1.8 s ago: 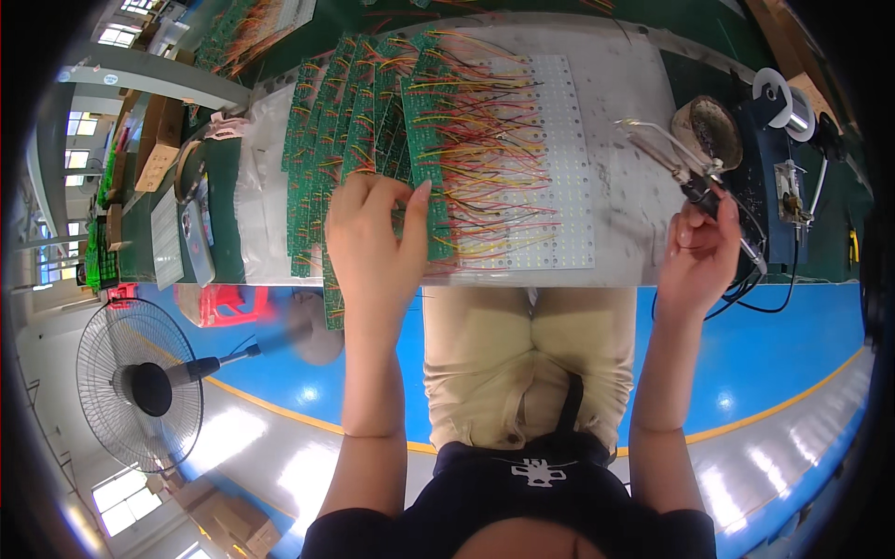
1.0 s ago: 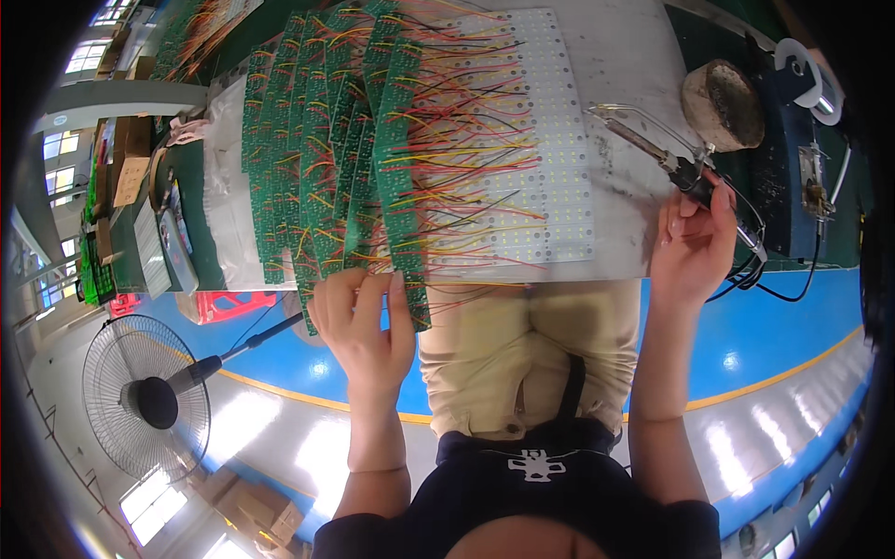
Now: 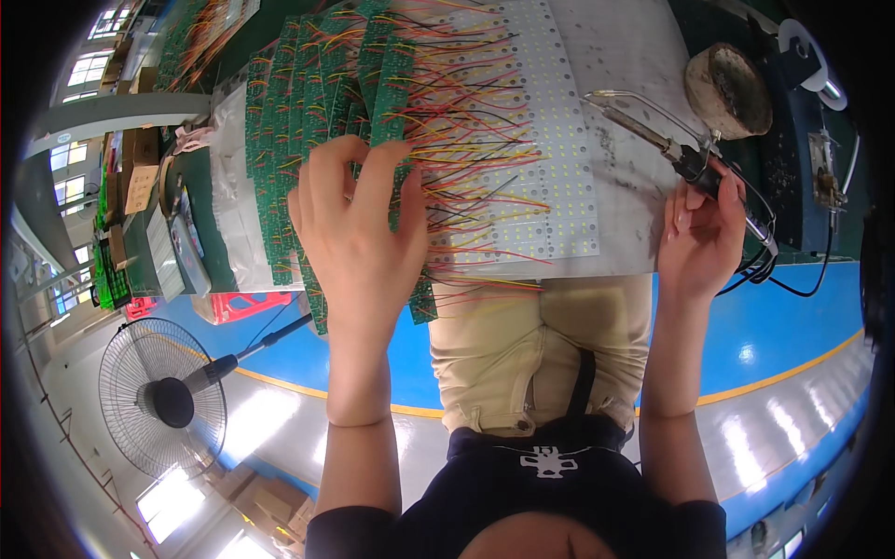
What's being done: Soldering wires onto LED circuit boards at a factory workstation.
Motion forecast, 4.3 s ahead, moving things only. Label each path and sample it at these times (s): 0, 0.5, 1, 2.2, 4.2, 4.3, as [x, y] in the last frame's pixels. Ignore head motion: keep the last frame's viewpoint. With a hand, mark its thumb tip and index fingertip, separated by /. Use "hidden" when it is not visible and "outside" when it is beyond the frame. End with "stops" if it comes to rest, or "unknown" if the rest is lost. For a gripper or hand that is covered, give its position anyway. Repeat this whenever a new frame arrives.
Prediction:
green circuit board strip with wires: [406, 217] [407, 218] [405, 214] [415, 215] [397, 245] [394, 236]
left hand: [406, 180]/[404, 150] [407, 182]/[411, 158] [413, 176]/[414, 157] [436, 181]/[439, 171] [321, 214]/[316, 199] [413, 185]/[411, 175]

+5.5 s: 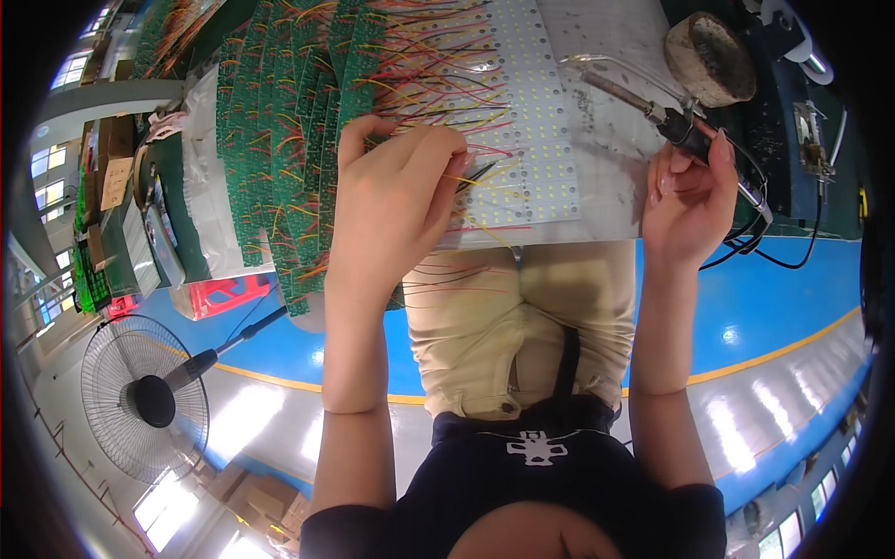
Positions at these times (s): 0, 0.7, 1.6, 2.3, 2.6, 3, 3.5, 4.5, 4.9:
soldering iron with solder feed tube: [684, 131] [662, 137] [650, 144] stops
left hand: [451, 154]/[457, 148] [471, 157]/[458, 156] [476, 157]/[467, 161] [461, 167]/[466, 158] [462, 168]/[466, 159] [461, 167]/[465, 158] [459, 169]/[466, 157] [458, 169]/[462, 157] [466, 158]/[471, 136]
right hand: [724, 147]/[691, 116] [691, 133]/[676, 128] [682, 134]/[671, 138] [668, 132]/[666, 142] [664, 133]/[666, 143] [663, 132]/[666, 142] [660, 132]/[664, 144] [672, 128]/[672, 143] [671, 128]/[672, 140]

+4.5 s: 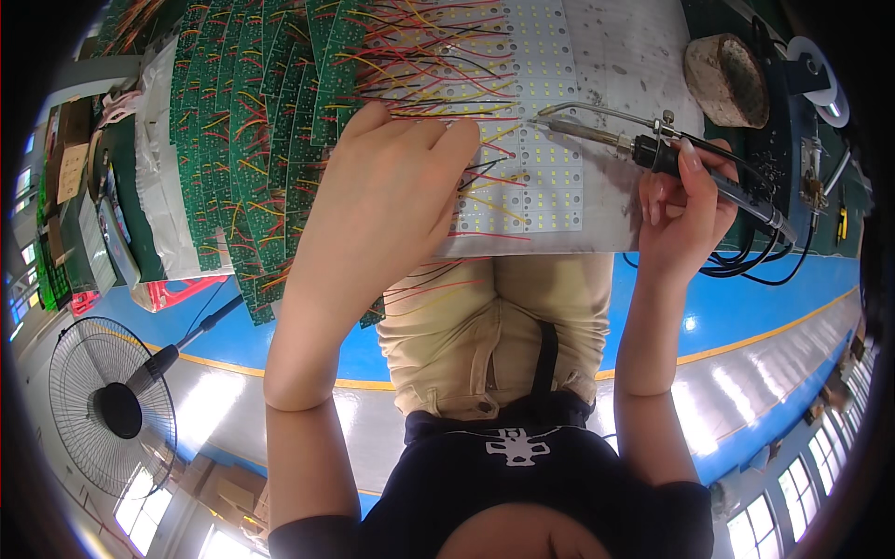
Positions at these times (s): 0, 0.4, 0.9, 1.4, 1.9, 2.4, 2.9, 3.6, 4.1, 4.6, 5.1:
left hand: [449, 165]/[456, 152] [460, 153]/[470, 129] [454, 177]/[480, 160] [441, 171]/[474, 149] [450, 173]/[466, 149] [429, 173]/[471, 149] [431, 173]/[473, 152] unknown

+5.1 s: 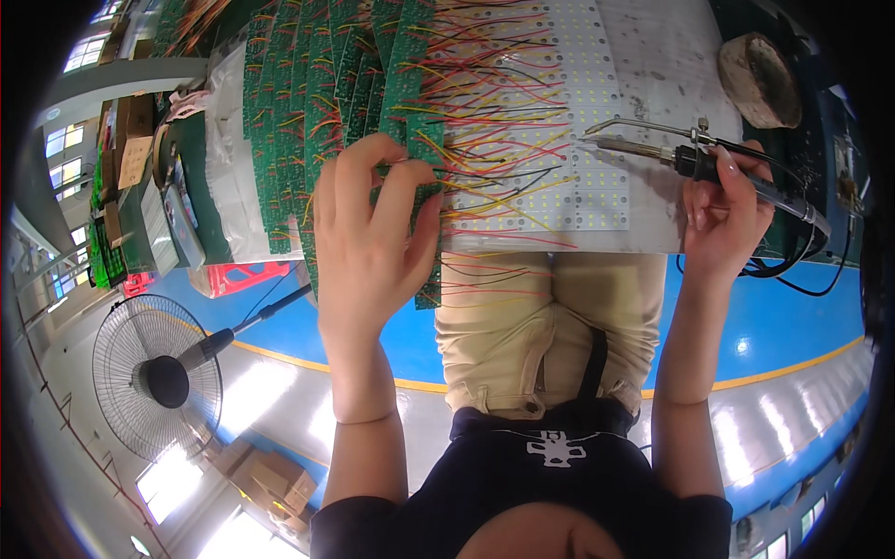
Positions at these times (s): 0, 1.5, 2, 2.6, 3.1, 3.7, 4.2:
left hand: [426, 197]/[425, 175] [455, 224]/[479, 213] [495, 216]/[510, 208] [509, 179]/[499, 175] [502, 190]/[516, 169] [498, 190]/[509, 168] [500, 186]/[506, 171]

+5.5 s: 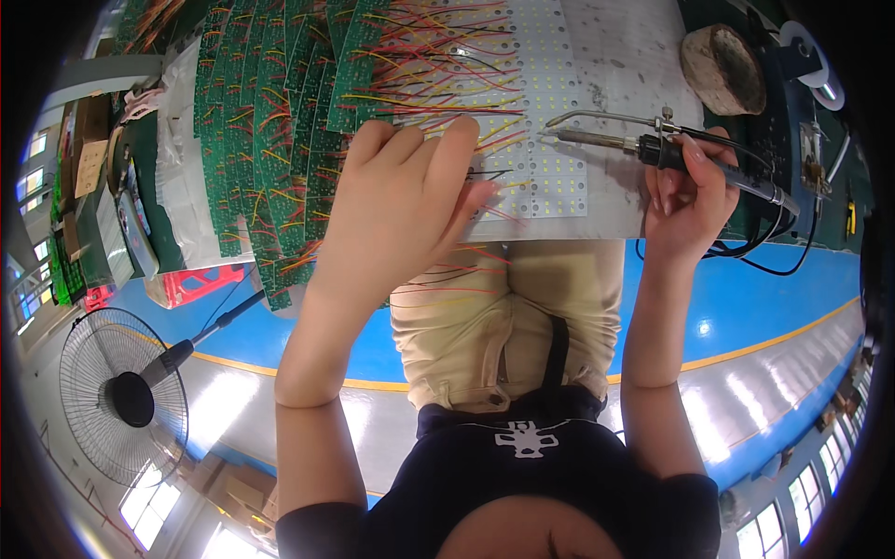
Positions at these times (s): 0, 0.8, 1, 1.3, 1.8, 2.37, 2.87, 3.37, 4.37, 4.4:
green circuit board strip with wires: [365, 203] [369, 204] [374, 204] [378, 205] [379, 204] [379, 205] [378, 205] [380, 203] [358, 149] [357, 149]
left hand: [466, 178]/[469, 142] [448, 180]/[456, 161] [449, 183]/[455, 163] [452, 185]/[458, 170] [453, 184]/[459, 171] [453, 185]/[459, 173] [448, 188]/[457, 173] [365, 197]/[344, 194] [352, 179]/[346, 163] [355, 184]/[352, 165]

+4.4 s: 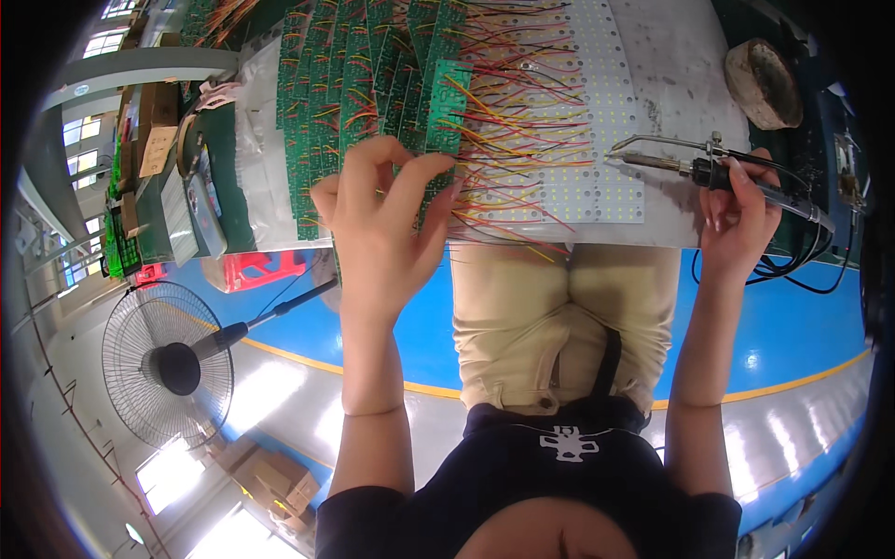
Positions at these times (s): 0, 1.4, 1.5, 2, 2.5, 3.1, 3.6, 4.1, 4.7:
left hand: [437, 182]/[436, 165] [513, 189]/[525, 177] [512, 190]/[528, 178] [509, 192]/[529, 181] [508, 193]/[528, 181] [510, 194]/[530, 182] [510, 193]/[530, 181] [514, 205]/[533, 178] [519, 207]/[541, 182]

